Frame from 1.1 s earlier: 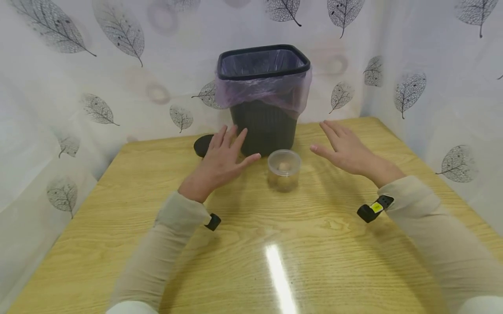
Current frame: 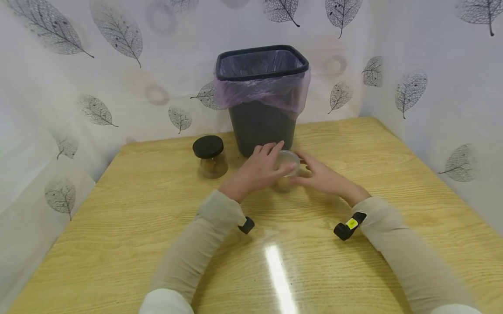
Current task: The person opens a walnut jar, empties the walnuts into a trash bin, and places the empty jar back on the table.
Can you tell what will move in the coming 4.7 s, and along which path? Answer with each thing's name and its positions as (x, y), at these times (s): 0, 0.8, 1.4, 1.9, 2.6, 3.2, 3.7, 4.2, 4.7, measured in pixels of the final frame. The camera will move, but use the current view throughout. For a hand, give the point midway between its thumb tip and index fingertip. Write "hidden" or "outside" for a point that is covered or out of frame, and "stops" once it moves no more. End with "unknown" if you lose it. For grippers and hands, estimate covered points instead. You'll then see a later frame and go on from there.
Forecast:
wide clear plastic jar: (286, 174) (289, 168) (287, 159) (282, 151) (274, 146) (278, 144) (277, 147) stops
clear plastic lid: (286, 161) (287, 160) (281, 156) (274, 149) (267, 141) (271, 143) (269, 147) (271, 148) (270, 151)
left hand: (288, 154) (291, 158) (288, 156) (282, 146) (269, 135) (273, 132) (274, 141) stops
right hand: (291, 164) (280, 166) (277, 163) (280, 152) (270, 148) (277, 146) (276, 148) stops

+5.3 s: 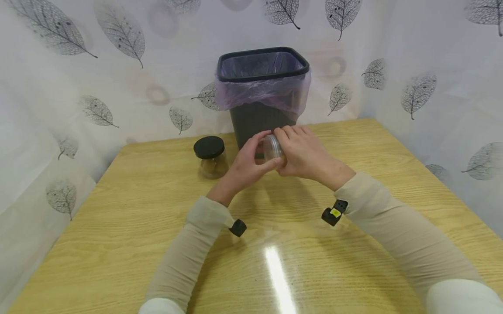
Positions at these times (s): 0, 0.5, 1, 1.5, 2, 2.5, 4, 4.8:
wide clear plastic jar: (280, 150) (282, 150) (282, 150) (283, 150) (282, 148) (288, 142) (304, 98) (308, 50)
clear plastic lid: (272, 150) (273, 151) (273, 151) (274, 151) (266, 149) (262, 161) (259, 178) (259, 178)
walnuts: hidden hidden hidden hidden (280, 155) (286, 148) (299, 106) (310, 58)
left hand: (275, 145) (279, 150) (278, 146) (281, 147) (269, 141) (267, 157) (220, 108) (239, 60)
right hand: (277, 151) (278, 153) (279, 152) (280, 151) (283, 150) (290, 143) (303, 101) (310, 46)

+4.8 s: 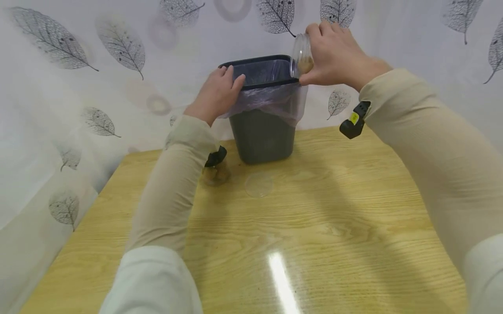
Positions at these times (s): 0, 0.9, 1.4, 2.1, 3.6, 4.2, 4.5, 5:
wide clear plastic jar: (303, 58) (297, 55) (297, 54) (299, 54) (331, 73) (334, 104) (331, 120) (324, 142)
walnuts: (305, 65) (285, 72) hidden hidden hidden hidden hidden hidden
left hand: (236, 69) (235, 83) (234, 83) (235, 83) (236, 84) (235, 84) (235, 83) (234, 77)
right hand: (305, 54) (300, 50) (300, 48) (303, 49) (332, 65) (332, 99) (330, 113) (325, 134)

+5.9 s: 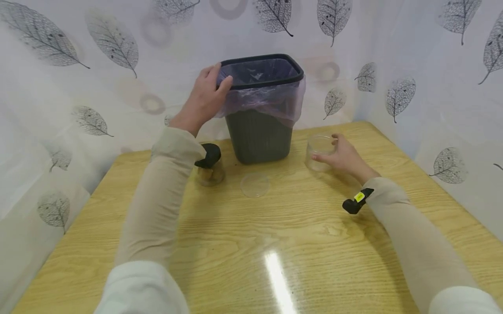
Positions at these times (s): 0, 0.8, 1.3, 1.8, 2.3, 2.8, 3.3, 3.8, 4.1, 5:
clear jar with threaded neck: (211, 173) (211, 173) (211, 173) (211, 173) (211, 173) (215, 172) (225, 167) (228, 167) (236, 169) (259, 163)
black lid: (208, 156) (208, 156) (208, 156) (208, 156) (210, 152) (213, 153) (216, 153) (223, 152) (229, 155) (251, 154)
walnuts: (211, 175) (211, 175) (211, 175) (211, 175) (211, 175) (218, 173) (226, 170) (228, 170) hidden hidden
left hand: (224, 68) (201, 95) (202, 120) (208, 135) (215, 144) (217, 149) (219, 149) (225, 148) (230, 148) (247, 146)
right hand: (322, 144) (300, 140) (275, 149) (252, 157) (233, 164) (225, 165) (222, 166) (221, 165) (231, 164) (255, 160)

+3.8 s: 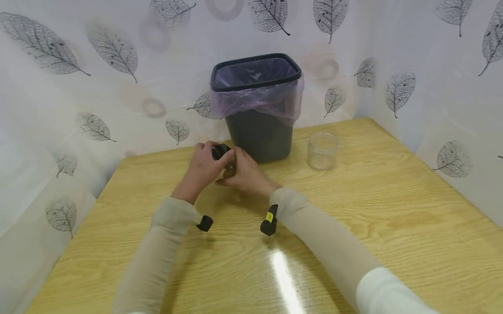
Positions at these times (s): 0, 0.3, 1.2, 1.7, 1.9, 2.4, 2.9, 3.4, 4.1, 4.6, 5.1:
clear jar with threaded neck: (229, 167) (236, 170) (259, 163) (264, 162) (267, 160) (267, 162) (270, 160) (270, 160) (270, 158) (271, 156) (275, 152)
black lid: (221, 153) (227, 155) (248, 154) (254, 161) (254, 155) (256, 162) (255, 158) (254, 159) (253, 156) (248, 157) (235, 165)
walnuts: (229, 171) hidden hidden (264, 169) (269, 167) (269, 170) (271, 167) (272, 167) (273, 165) (274, 162) (277, 158)
left hand: (225, 149) (230, 149) (247, 146) (254, 143) (261, 150) (256, 149) (262, 156) (259, 152) (262, 154) (255, 153) (242, 162)
right hand: (222, 166) (231, 165) (255, 160) (261, 158) (264, 157) (263, 159) (266, 157) (266, 159) (268, 157) (271, 155) (275, 150)

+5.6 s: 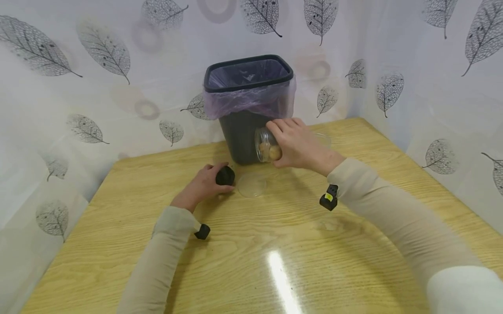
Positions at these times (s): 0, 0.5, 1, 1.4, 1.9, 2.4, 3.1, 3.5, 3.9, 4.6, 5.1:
clear jar with threaded neck: (269, 145) (273, 133) (276, 119) (284, 101) (291, 74) (297, 61) (289, 56) (286, 54) (283, 55) (282, 56) (280, 59)
walnuts: (271, 151) (275, 139) (278, 126) (286, 108) (294, 82) (298, 71) (290, 63) (288, 60) (285, 62) (277, 69) (283, 66)
left hand: (230, 175) (229, 179) (224, 163) (203, 120) (209, 78) (225, 69) unknown
right hand: (270, 143) (274, 131) (277, 119) (286, 97) (294, 72) (298, 59) (292, 51) (290, 49) (286, 48) stops

